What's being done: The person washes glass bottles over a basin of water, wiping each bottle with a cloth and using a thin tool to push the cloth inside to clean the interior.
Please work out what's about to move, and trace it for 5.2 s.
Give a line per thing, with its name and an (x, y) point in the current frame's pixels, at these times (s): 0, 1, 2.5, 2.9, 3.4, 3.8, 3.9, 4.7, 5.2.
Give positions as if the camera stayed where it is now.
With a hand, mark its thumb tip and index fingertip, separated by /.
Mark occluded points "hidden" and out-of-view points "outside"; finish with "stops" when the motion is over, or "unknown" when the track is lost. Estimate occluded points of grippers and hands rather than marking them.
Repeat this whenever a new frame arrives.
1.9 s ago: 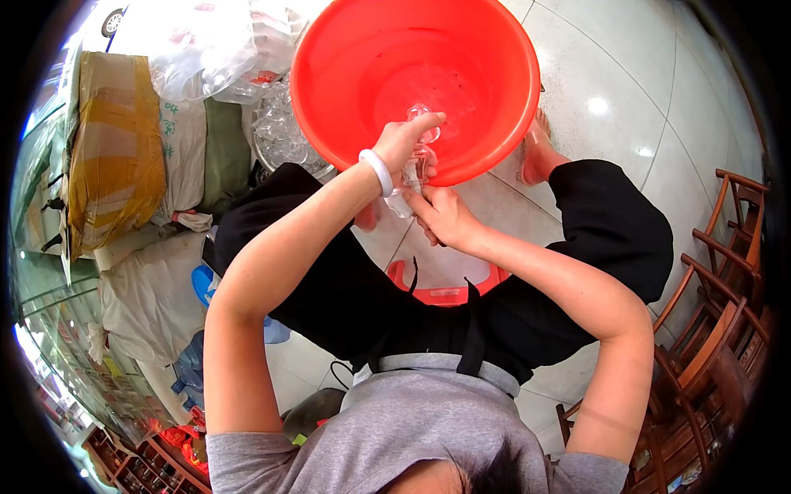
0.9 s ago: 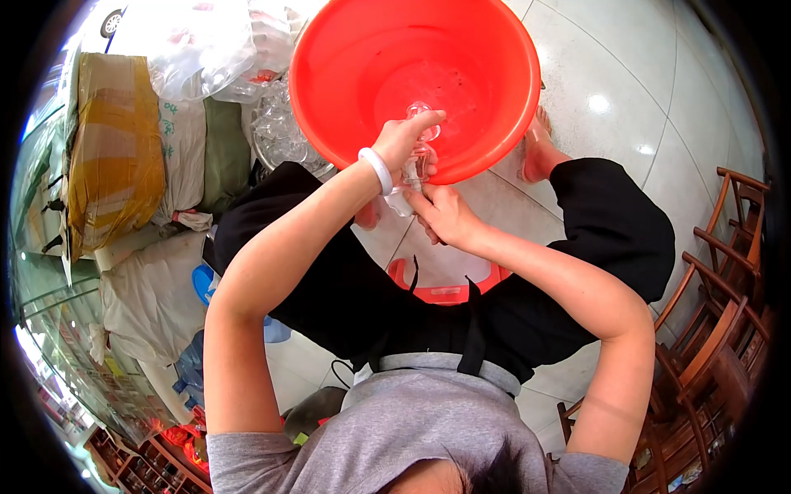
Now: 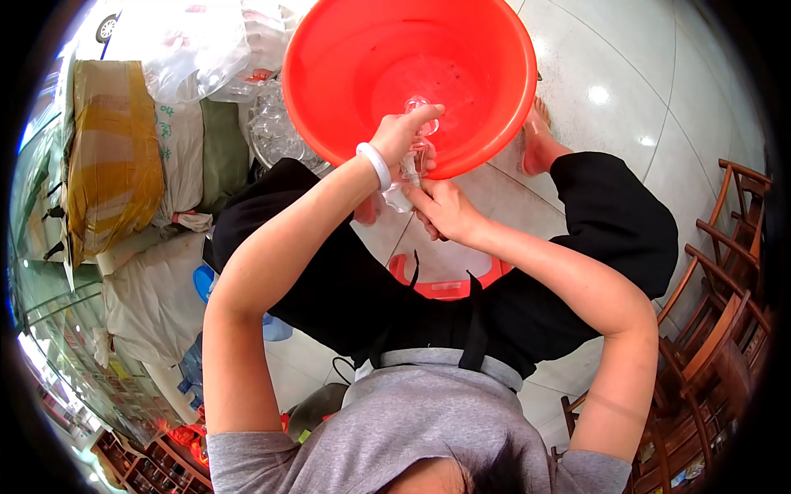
clear glass bottle: (417, 142) (410, 111) (242, 113) (225, 69) (328, 50) (312, 27) (310, 40) (251, 69) (243, 37)
white cloth: (399, 194) (401, 178) (294, 142) (288, 135) (381, 120) (373, 112) (379, 98) (318, 145) (319, 102)
thin metal tool with handle: (418, 182) (418, 158) (327, 130) hidden hidden hidden hidden hidden hidden
left hand: (441, 110)/(430, 131) (418, 75)/(421, 105) (207, 81)/(239, 90) (181, 46)/(238, 26) (289, 4)/(352, 21) outside outside/(342, 12) (203, 29)/(246, 49) (211, 1)/(237, 28)
right hand: (404, 186)/(415, 209) (407, 165)/(415, 190) (304, 151)/(338, 136) (297, 114)/(312, 160) (383, 127)/(427, 137) (377, 119)/(428, 132) (379, 121)/(434, 119) (320, 106)/(358, 144) (320, 78)/(352, 99)

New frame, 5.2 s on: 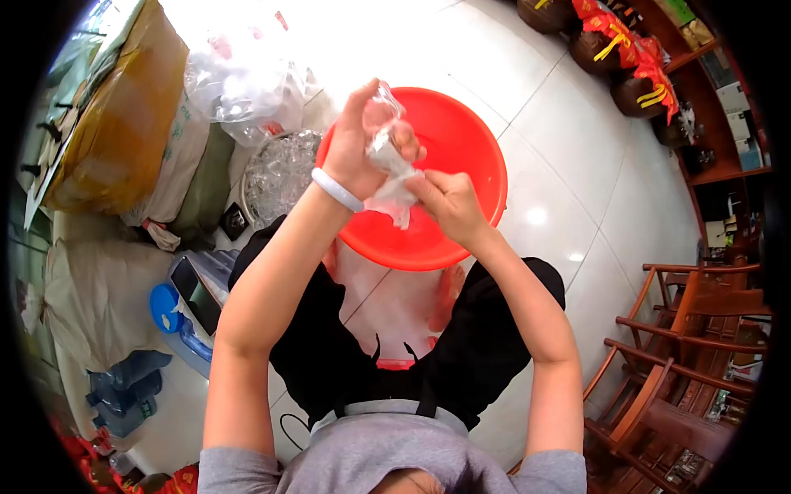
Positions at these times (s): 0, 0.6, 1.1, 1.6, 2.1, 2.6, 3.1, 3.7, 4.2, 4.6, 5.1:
clear glass bottle: (383, 127) (410, 111) (398, 128) (389, 137) (375, 137) (361, 133) (364, 139) (380, 158) (372, 153) (367, 132) (368, 156)
white cloth: (394, 194) (421, 166) (407, 182) (398, 200) (382, 207) (379, 195) (389, 193) (394, 199) (392, 214) (389, 203) (389, 194)
left hand: (374, 82)/(385, 119) (395, 70)/(423, 99) (382, 84)/(406, 121) (380, 100)/(405, 128) (369, 105)/(391, 134) (341, 94)/(378, 122) (344, 108)/(381, 131) (368, 128)/(398, 160) (354, 107)/(389, 142) (333, 89)/(377, 108) (348, 112)/(376, 135)
right hand: (409, 181)/(411, 200) (432, 158)/(425, 187) (419, 176)/(412, 198) (404, 195)/(405, 207) (391, 198)/(391, 210) (392, 188)/(387, 210) (401, 184)/(402, 214) (400, 197)/(397, 204) (401, 213)/(405, 218) (409, 171)/(408, 210) (392, 201)/(410, 210)

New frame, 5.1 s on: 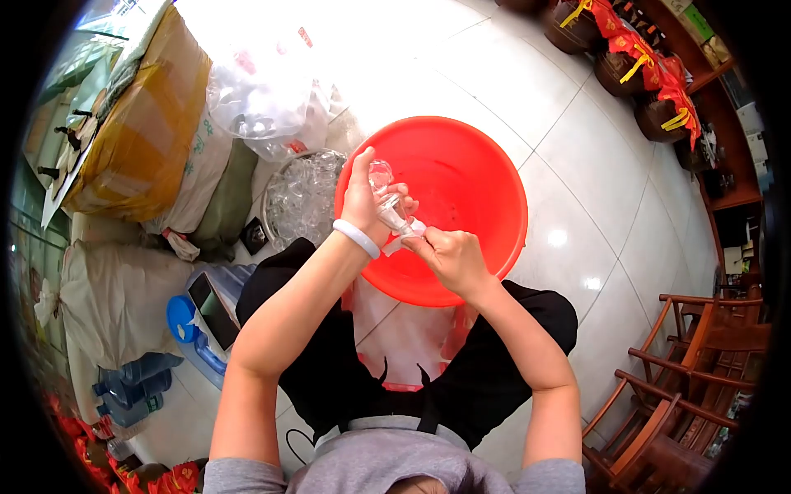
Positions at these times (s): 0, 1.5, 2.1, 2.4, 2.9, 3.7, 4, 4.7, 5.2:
clear glass bottle: (386, 196) (334, 165) (377, 181) (383, 184) (394, 185) (373, 170) (378, 173) (380, 180) (404, 180)
white cloth: (405, 235) (421, 218) (414, 224) (415, 218) (420, 227) (441, 198) (400, 225) (420, 203) (435, 192)
thin metal tool with handle: hidden hidden hidden hidden hidden (478, 209) (483, 224) (464, 221) (462, 198)
left hand: (366, 149)/(394, 174) (300, 132)/(333, 150) (349, 138)/(373, 161) (361, 143)/(388, 166) (374, 143)/(402, 169) (349, 131)/(382, 157) (353, 135)/(386, 160) (354, 144)/(381, 165) (374, 144)/(405, 167)
right hand: (408, 243)/(426, 251) (444, 241)/(448, 259) (432, 241)/(449, 259) (431, 240)/(445, 256) (431, 241)/(442, 255) (475, 219)/(486, 227) (457, 220)/(455, 213) (439, 215)/(433, 199) (441, 194)/(432, 200)

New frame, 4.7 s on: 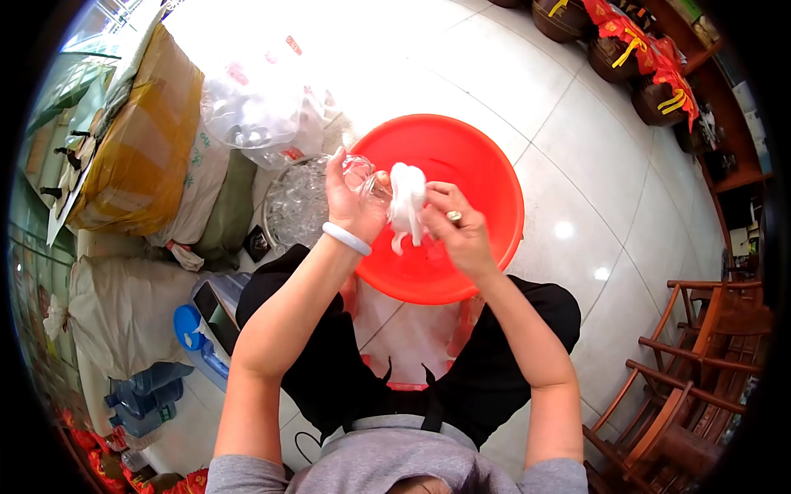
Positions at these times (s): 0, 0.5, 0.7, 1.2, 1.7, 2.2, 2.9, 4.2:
clear glass bottle: (367, 180) (389, 179) (398, 176) (401, 177) (402, 196) (412, 194) (392, 187) (397, 196)
white cloth: (407, 201) (422, 189) (430, 219) (429, 210) (435, 180) (436, 256) (427, 199) (438, 193)
thin metal tool with handle: (452, 216) (450, 193) (449, 183) (460, 193) (438, 208) (442, 193) (436, 191) (473, 191)
left hand: (338, 148)/(367, 166) (357, 145)/(390, 166) (377, 147)/(407, 170) (377, 147)/(406, 171) (381, 157)/(401, 177) (430, 197)/(426, 191) (391, 162)/(396, 175) (391, 161)/(399, 178)
right hand: (427, 211)/(419, 196) (428, 191)/(420, 197) (428, 186)/(426, 204) (441, 189)/(435, 206) (428, 205)/(441, 205) (428, 203)/(426, 221) (421, 198)/(434, 196) (448, 195)/(438, 190)

